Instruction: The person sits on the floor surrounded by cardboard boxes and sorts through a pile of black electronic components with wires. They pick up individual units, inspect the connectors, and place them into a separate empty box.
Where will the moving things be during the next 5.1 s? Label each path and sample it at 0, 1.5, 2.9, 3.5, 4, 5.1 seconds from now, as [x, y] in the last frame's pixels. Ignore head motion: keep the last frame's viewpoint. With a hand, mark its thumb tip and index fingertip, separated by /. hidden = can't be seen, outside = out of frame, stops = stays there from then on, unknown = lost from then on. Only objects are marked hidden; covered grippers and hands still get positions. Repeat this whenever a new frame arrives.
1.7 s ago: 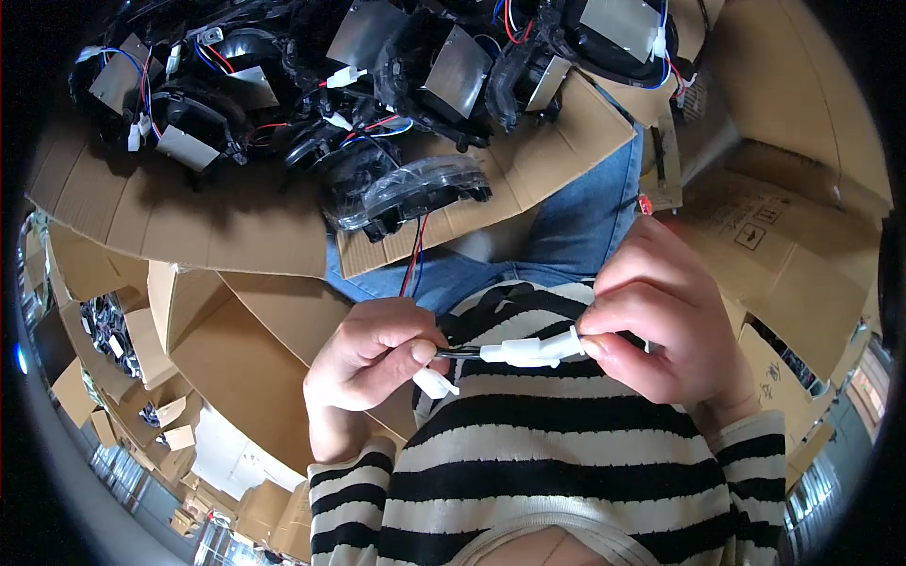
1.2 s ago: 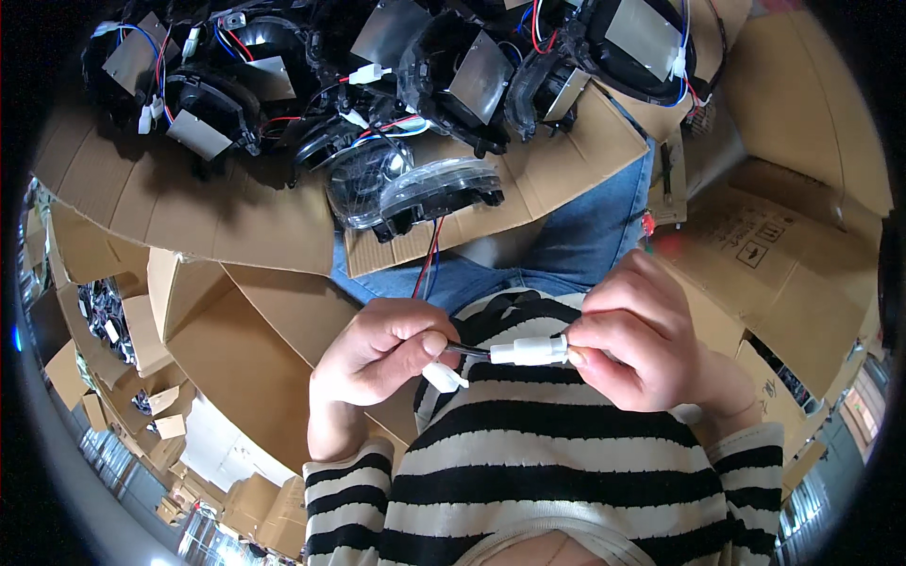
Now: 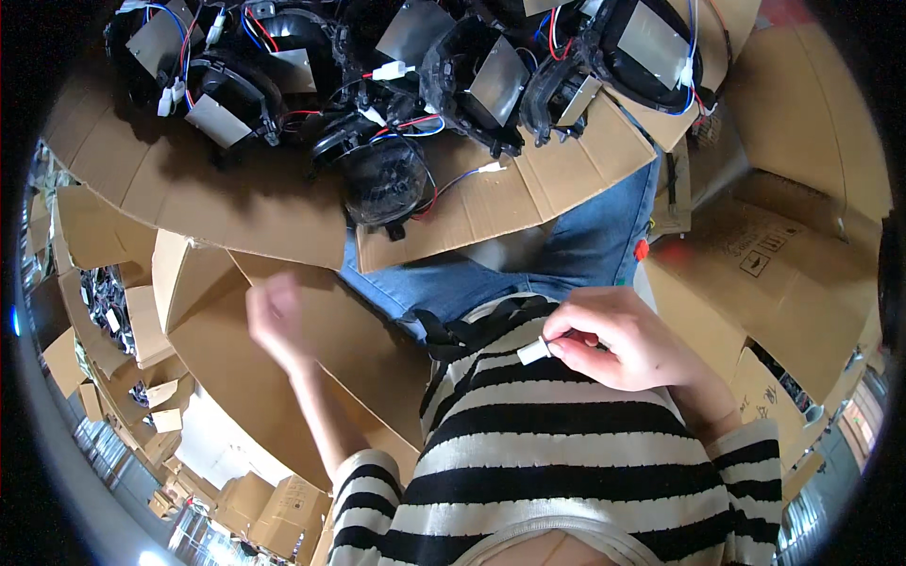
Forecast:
white test connector with lead: [534, 351] [542, 264] [526, 271] [596, 296] [579, 290] [570, 284]
black wired lamp with clear lens: [385, 181] [421, 194] [445, 178] [462, 163] [466, 169] [455, 159]
left hand: [299, 279]/[299, 280] [486, 279]/[500, 272] [490, 282]/[487, 294] [499, 299]/[511, 277] [493, 298]/[502, 282] [489, 290]/[494, 272]
right hand: [559, 352]/[562, 342] [560, 266]/[562, 255] [541, 266]/[548, 261] [618, 294]/[614, 296] [598, 296]/[600, 304] [585, 290]/[587, 295]

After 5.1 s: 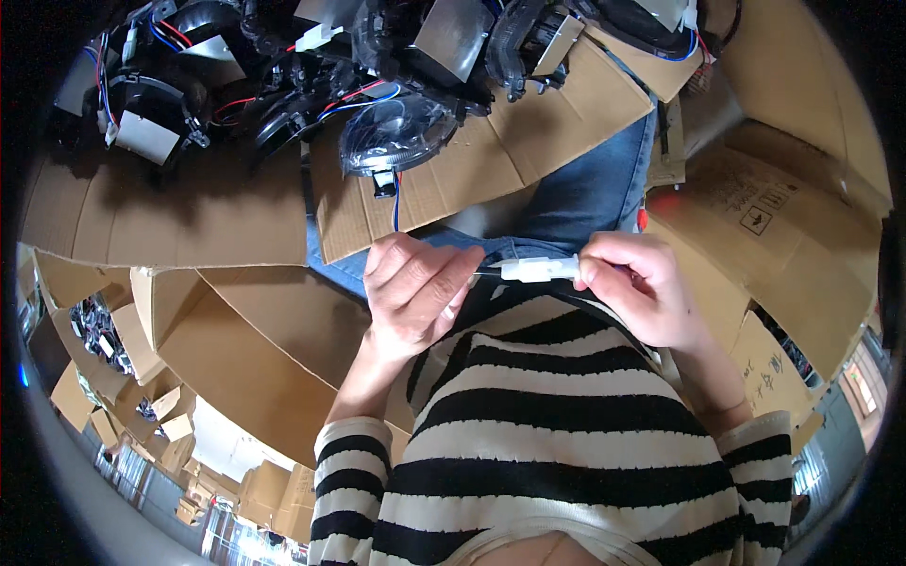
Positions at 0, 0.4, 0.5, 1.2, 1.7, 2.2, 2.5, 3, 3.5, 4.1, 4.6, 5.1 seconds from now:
white test connector with lead: [563, 267] [578, 263] [605, 242] [548, 274] [618, 238] [609, 235] [616, 225] [604, 238] [568, 309] [602, 354] [607, 313] [623, 276]
black wired lamp with clear lens: [398, 139] [389, 151] [379, 171] hidden hidden hidden hidden hidden hidden hidden hidden hidden
black wired lamp with clear lens: hidden hidden hidden hidden hidden hidden hidden [671, 129] [590, 257] [618, 206] [555, 198] [552, 230]
left hand: [469, 276]/[472, 256] [419, 304]/[421, 281] [254, 380]/[260, 343] [262, 308]/[263, 303] [673, 1]/outside outside outside unknown
right hand: [581, 274]/[584, 278] [599, 263]/[600, 277] [615, 252]/[611, 268] [573, 278]/[575, 280] [641, 247]/[632, 253] [633, 250]/[616, 249] [632, 238]/[614, 238] [622, 250]/[608, 245] [591, 316]/[593, 312] [630, 354]/[636, 349] [642, 326]/[649, 324] [647, 293]/[651, 295]

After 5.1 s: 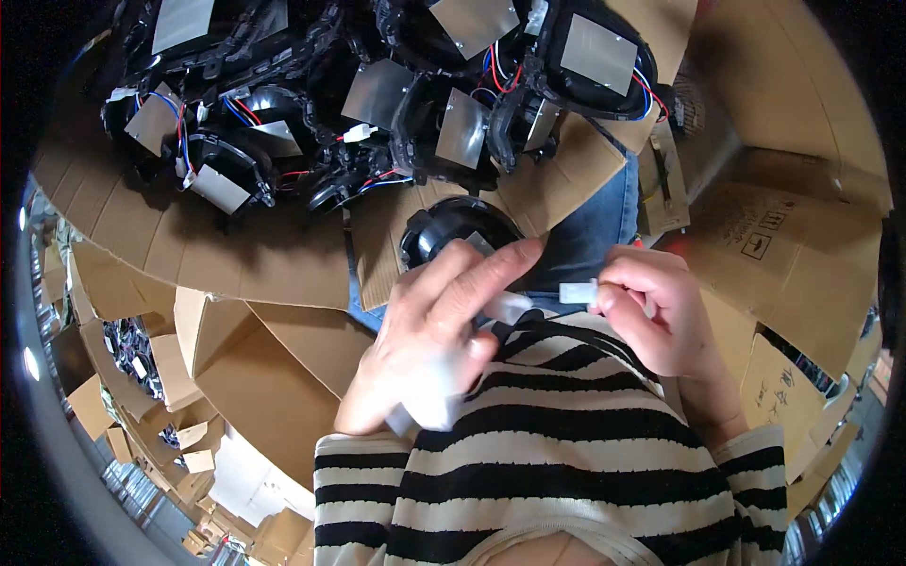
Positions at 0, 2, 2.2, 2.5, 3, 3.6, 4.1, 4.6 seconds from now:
white test connector with lead: [578, 293] [662, 63] [653, 50] [620, 32] [631, 21] [632, 19] [630, 24] [689, 117]
black wired lamp with clear lens: [459, 238] [291, 363] hidden hidden hidden hidden hidden hidden
large cardboard box of lamps: [347, 99] [347, 99] [364, 28] [446, 2] [380, 13] [372, 44] [355, 33] outside
left hand: [506, 327]/[521, 247] [254, 349]/[255, 343] [254, 317]/[248, 311] [224, 273]/[225, 265] [219, 249]/[197, 251] [222, 260]/[214, 254] [229, 268]/[216, 262] [623, 124]/[651, 99]
right hand: [599, 304]/[604, 306] [680, 82]/[665, 80] [664, 60]/[655, 60] [633, 44]/[623, 43] [641, 29]/[634, 26] [638, 27]/[634, 28] [642, 32]/[636, 32] [701, 134]/[688, 130]

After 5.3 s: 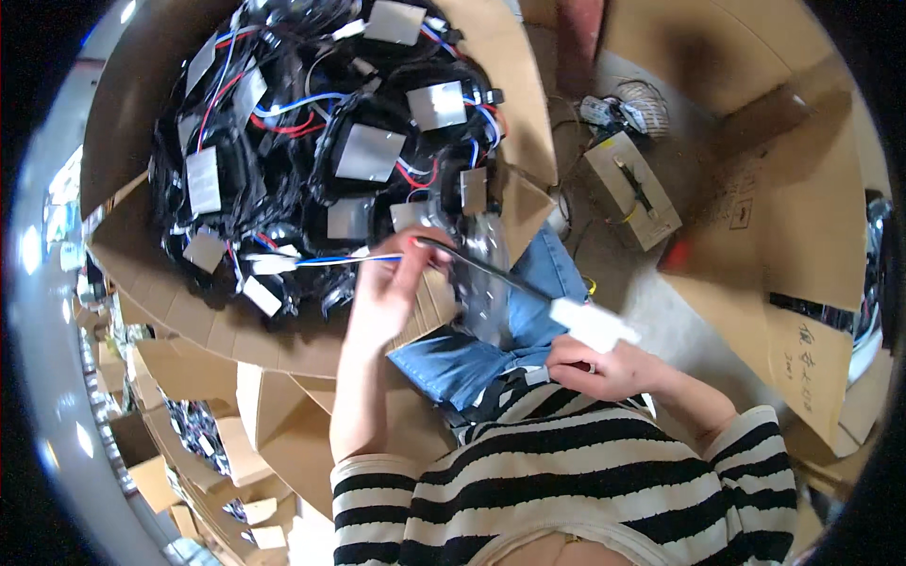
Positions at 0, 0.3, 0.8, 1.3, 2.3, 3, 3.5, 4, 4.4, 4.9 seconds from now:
white test connector with lead: [531, 297] [506, 376] [469, 357] [466, 359] [510, 294] [494, 371] [512, 369] [492, 375] [498, 356] [503, 346]
black wired lamp with clear lens: [478, 277] [457, 320] [409, 305] [407, 309] [409, 311] [411, 311] [413, 313] [306, 442] hidden hidden
black wired lamp with clear lens: [412, 216] [412, 216] [412, 216] [412, 216] [412, 216] [412, 216] [412, 216] [412, 216] [412, 216] [413, 262]
left hand: [421, 243]/[447, 245] [428, 296]/[444, 288] [416, 331]/[436, 304] [401, 385]/[436, 384] [384, 357]/[400, 354] [405, 358]/[398, 342] [403, 393]/[399, 387] [257, 471]/[256, 469] [329, 356]/[309, 341] [411, 320]/[407, 305]
right hand: [557, 377]/[557, 375] [525, 377]/[525, 373] [489, 354]/[485, 353] [484, 352]/[483, 345] [520, 301]/[514, 291] [504, 364]/[502, 357] [528, 362]/[529, 353] [511, 368]/[511, 363] [516, 355]/[519, 349] [521, 342]/[525, 336]

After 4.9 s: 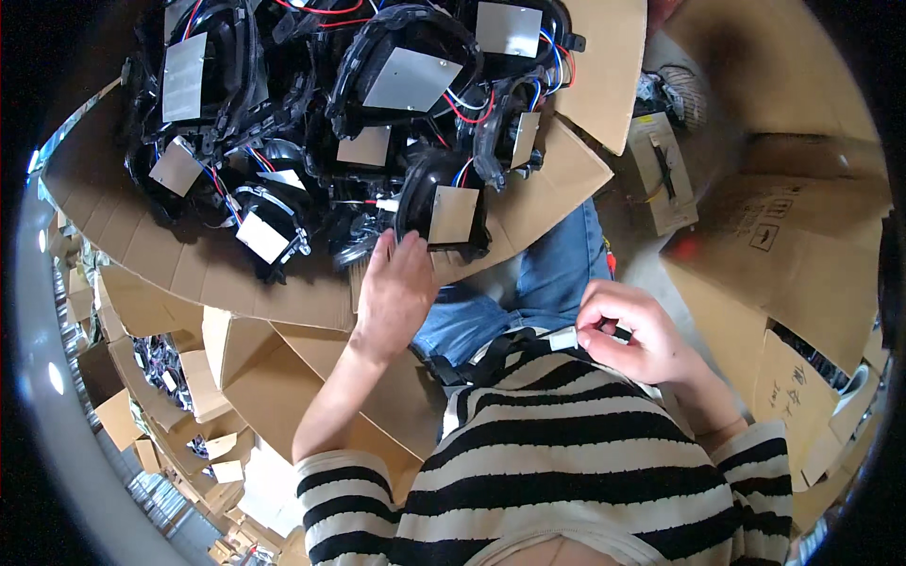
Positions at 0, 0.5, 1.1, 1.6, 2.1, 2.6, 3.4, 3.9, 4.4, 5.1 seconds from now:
white test connector with lead: [562, 340] [558, 343] [548, 347] [518, 355] [522, 346] [514, 362] [589, 261] [583, 304] [568, 304] [515, 338]
black wired lamp with clear lens: [444, 209] [457, 223] [418, 216] [472, 286] [448, 310] [455, 307] [447, 285] [451, 280] [465, 287] [242, 418]
left hand: [433, 278]/[431, 261] [469, 175]/[457, 175] [400, 262]/[408, 254] [453, 286]/[448, 225] [496, 404]/[526, 380] [480, 428]/[504, 419] [451, 343]/[479, 326] [422, 343]/[454, 314] [446, 335]/[467, 308] [184, 493]/[182, 486]
right hand: [583, 339]/[588, 334] [579, 344]/[587, 339] [571, 344]/[578, 335] [547, 351]/[552, 345] [555, 330]/[548, 327] [540, 344]/[541, 341] [612, 277]/[617, 262] [611, 310]/[610, 295] [604, 300]/[605, 298] [545, 335]/[541, 325]

